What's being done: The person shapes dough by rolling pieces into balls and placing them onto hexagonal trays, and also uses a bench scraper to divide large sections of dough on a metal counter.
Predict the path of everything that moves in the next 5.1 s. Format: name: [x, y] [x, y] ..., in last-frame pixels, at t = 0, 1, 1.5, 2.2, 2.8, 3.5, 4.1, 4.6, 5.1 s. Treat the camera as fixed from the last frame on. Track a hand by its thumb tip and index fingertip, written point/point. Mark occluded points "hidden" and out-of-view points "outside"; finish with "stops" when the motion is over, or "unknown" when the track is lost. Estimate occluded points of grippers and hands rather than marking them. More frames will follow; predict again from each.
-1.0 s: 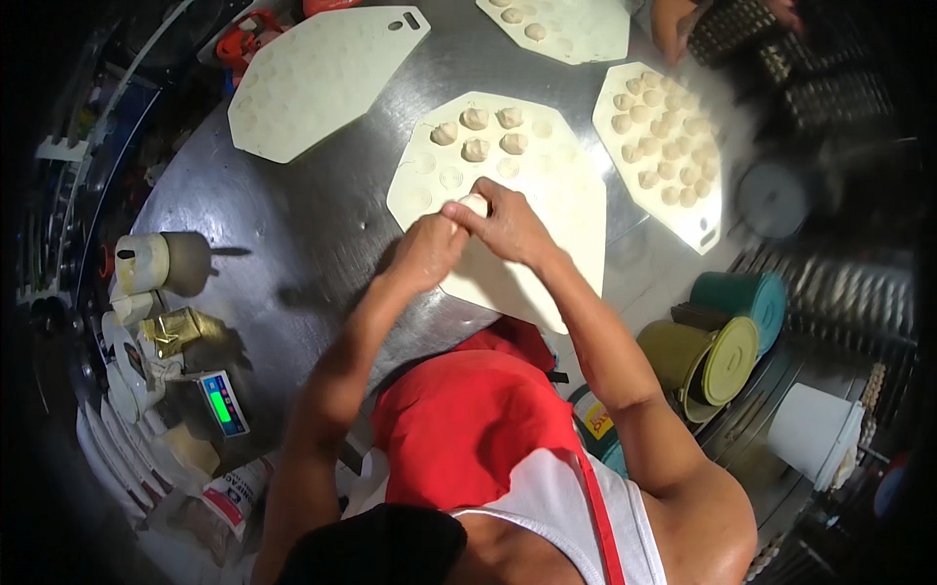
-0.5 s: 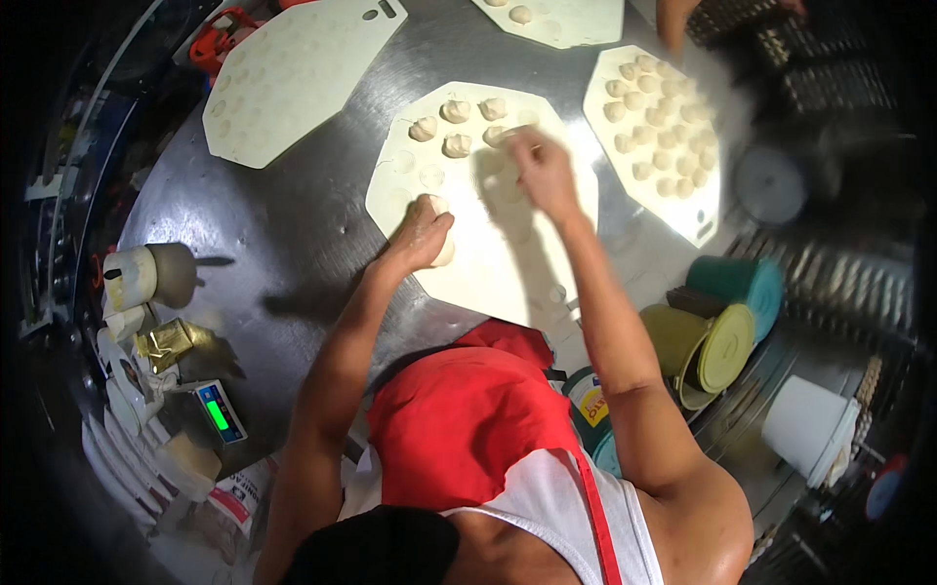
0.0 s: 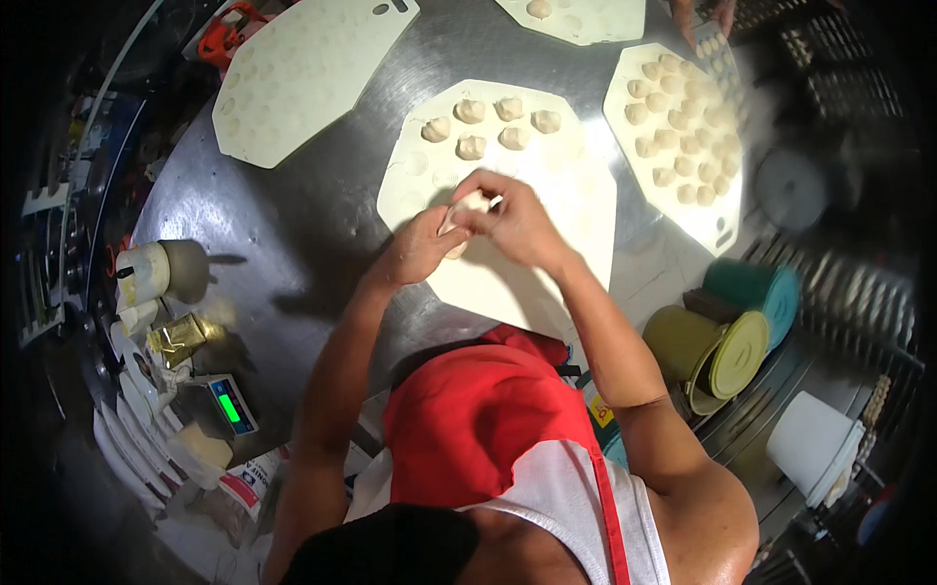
small dough ball: [474, 203] [508, 168] stops
small dough ball: hidden hidden [474, 223] [545, 159] stops
lump of pale dough: [454, 238] [441, 233] hidden hidden [500, 214] [548, 448] hidden hidden hidden
left hand: [469, 220]/[473, 196] [445, 238]/[434, 202] [463, 254]/[453, 243] [508, 196]/[502, 181] [431, 286]/[421, 301] [455, 384]/[456, 358] [511, 469]/[504, 455] [517, 420]/[504, 409] [512, 435]/[509, 433]
right hand: [463, 207]/[468, 198] [481, 191]/[494, 170] [444, 229]/[458, 226] [543, 162]/[547, 149] [513, 212]/[508, 209] [543, 448]/[551, 441] [493, 486]/[501, 484] [554, 460]/[554, 458] [625, 441]/[625, 438]

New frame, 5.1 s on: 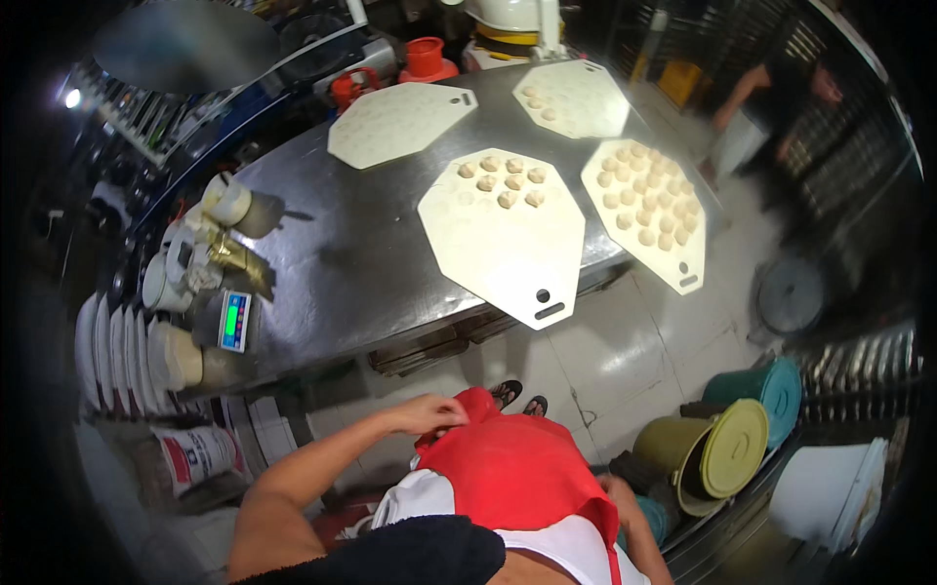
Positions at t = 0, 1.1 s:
left hand: [464, 420]/[464, 428] [481, 435]/[481, 437]
right hand: [591, 482]/[592, 484] [545, 424]/[535, 420]

